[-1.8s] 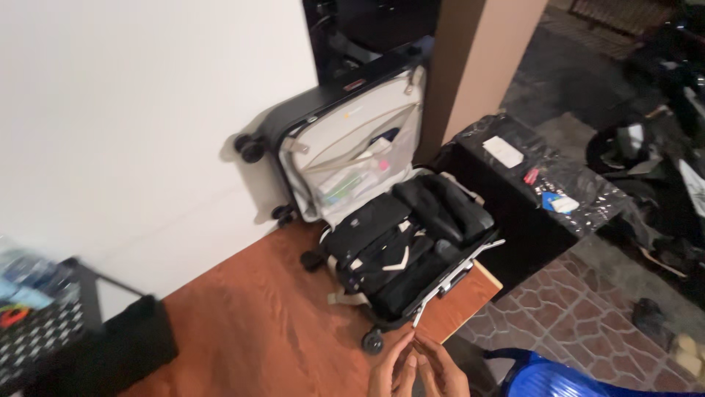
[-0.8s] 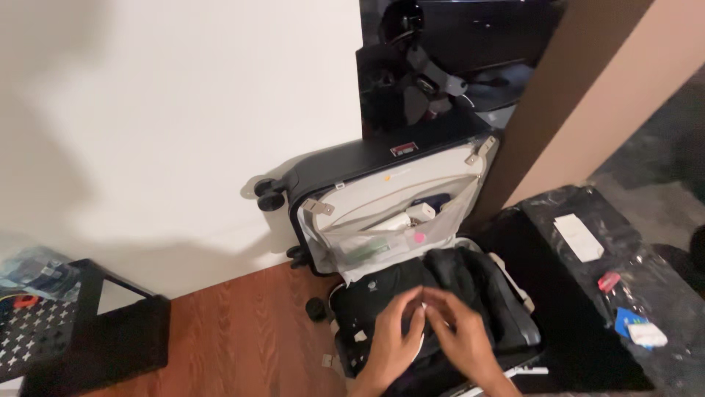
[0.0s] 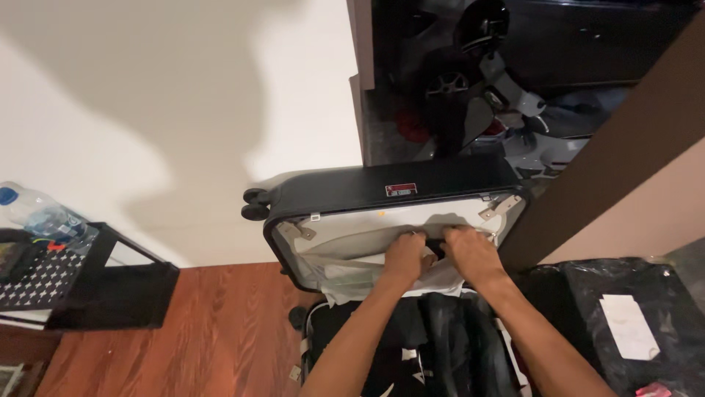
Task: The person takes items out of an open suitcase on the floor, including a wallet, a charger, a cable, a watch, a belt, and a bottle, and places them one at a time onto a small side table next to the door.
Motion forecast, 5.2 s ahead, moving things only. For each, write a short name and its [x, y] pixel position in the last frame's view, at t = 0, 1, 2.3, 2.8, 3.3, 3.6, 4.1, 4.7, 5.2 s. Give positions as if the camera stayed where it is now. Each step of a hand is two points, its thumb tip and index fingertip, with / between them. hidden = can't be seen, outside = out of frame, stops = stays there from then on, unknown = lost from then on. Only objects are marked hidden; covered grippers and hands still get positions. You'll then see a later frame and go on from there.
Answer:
navy blue wallet: [435, 246] [433, 251] [415, 365] outside outside outside outside outside outside
left hand: [433, 260]/[422, 246] [428, 263]/[421, 244] [397, 384]/[394, 342] outside/[373, 385] outside outside outside outside outside
right hand: [444, 248]/[450, 241] [453, 251]/[450, 249] outside/[428, 372] outside outside outside outside outside outside

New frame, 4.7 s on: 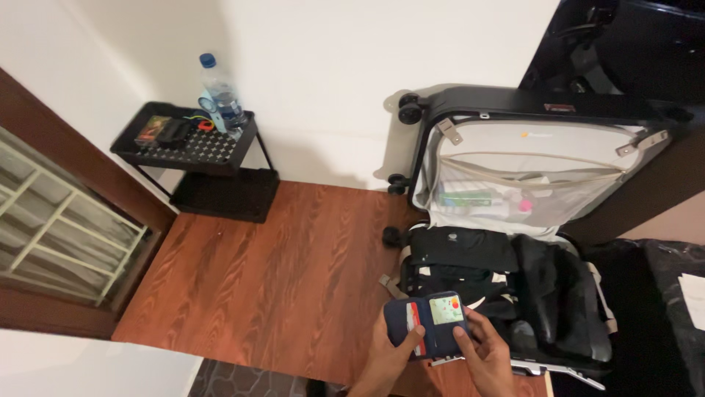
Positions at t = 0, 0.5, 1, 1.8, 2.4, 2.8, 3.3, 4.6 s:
navy blue wallet: [426, 326] [383, 321] [319, 308] [270, 280] [279, 272] [265, 271] [207, 232] [160, 126]
left hand: [422, 326]/[410, 308] [370, 321]/[372, 302] [298, 307]/[304, 300] [239, 268]/[249, 251] [244, 277]/[247, 265] [234, 273]/[235, 262] [164, 238]/[159, 215] [137, 150]/[128, 130]
right hand: [459, 332]/[462, 312] [404, 320]/[414, 290] [330, 292]/[341, 272] [265, 287]/[273, 267] [286, 276]/[289, 263] [265, 274]/[275, 248] [208, 236]/[224, 219] [143, 130]/[160, 116]

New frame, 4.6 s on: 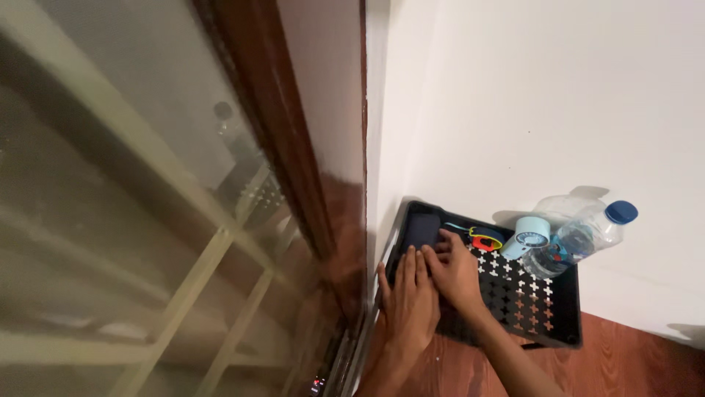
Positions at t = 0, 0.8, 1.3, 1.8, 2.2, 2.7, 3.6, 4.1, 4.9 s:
left hand: [429, 282]/[418, 252] [431, 288]/[415, 260] [485, 370]/[481, 346] outside outside outside outside outside outside
right hand: [426, 248]/[443, 229] [440, 254]/[443, 241] [495, 358]/[494, 338] outside outside outside outside outside outside

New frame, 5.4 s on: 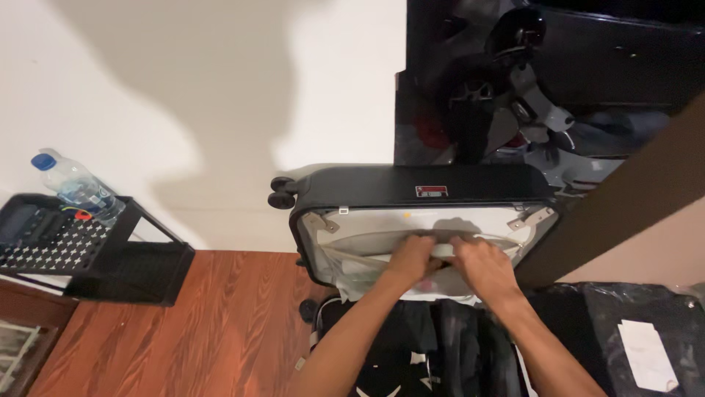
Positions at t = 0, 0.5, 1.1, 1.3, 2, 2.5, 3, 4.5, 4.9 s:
white charger plug: [442, 251] [447, 307] [410, 359] [375, 376] outside outside outside outside outside
left hand: [440, 263]/[432, 252] [456, 318]/[453, 288] [408, 373]/[411, 342] [367, 388]/[374, 364] outside outside outside outside outside
right hand: [450, 259]/[454, 244] [466, 321]/[453, 317] [430, 368]/[429, 365] [398, 385]/[404, 379] outside outside outside/[187, 388] outside outside

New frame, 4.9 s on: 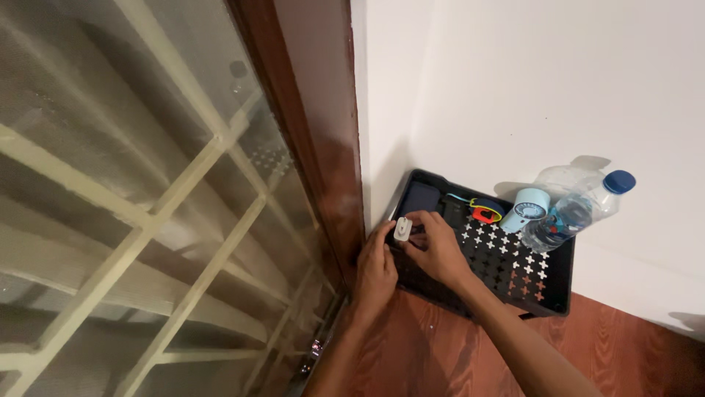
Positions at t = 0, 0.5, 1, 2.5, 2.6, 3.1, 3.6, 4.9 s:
white charger plug: [402, 230] [398, 228] [396, 226] [388, 214] stops
left hand: [386, 245]/[391, 221] [386, 248]/[388, 223] [395, 251]/[383, 223] outside outside outside outside outside
right hand: [403, 243]/[406, 219] [401, 243]/[402, 217] [413, 240]/[413, 210] outside outside outside outside outside

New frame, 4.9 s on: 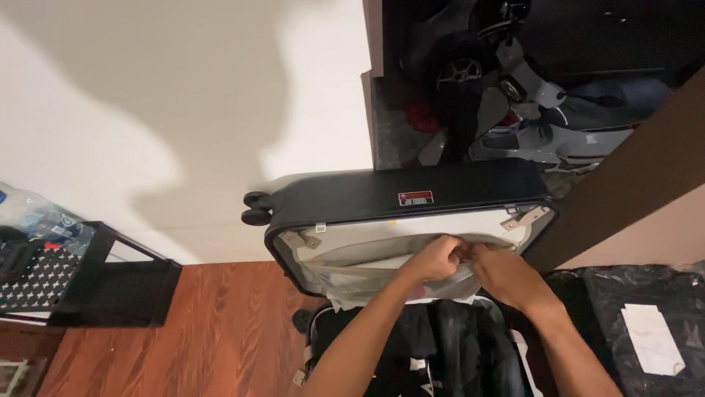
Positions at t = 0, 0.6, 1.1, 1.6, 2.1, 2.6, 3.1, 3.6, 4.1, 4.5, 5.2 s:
coiled white cable: [464, 253] [448, 256] [417, 310] [370, 377] outside outside outside outside outside outside outside
left hand: [453, 258]/[465, 252] [438, 257]/[439, 246] [415, 340]/[409, 310] outside/[347, 365] outside outside outside outside outside outside outside
right hand: [475, 264]/[472, 256] [455, 276]/[461, 247] [440, 321]/[438, 311] [389, 393]/[388, 361] outside outside outside outside/[84, 377] outside outside outside

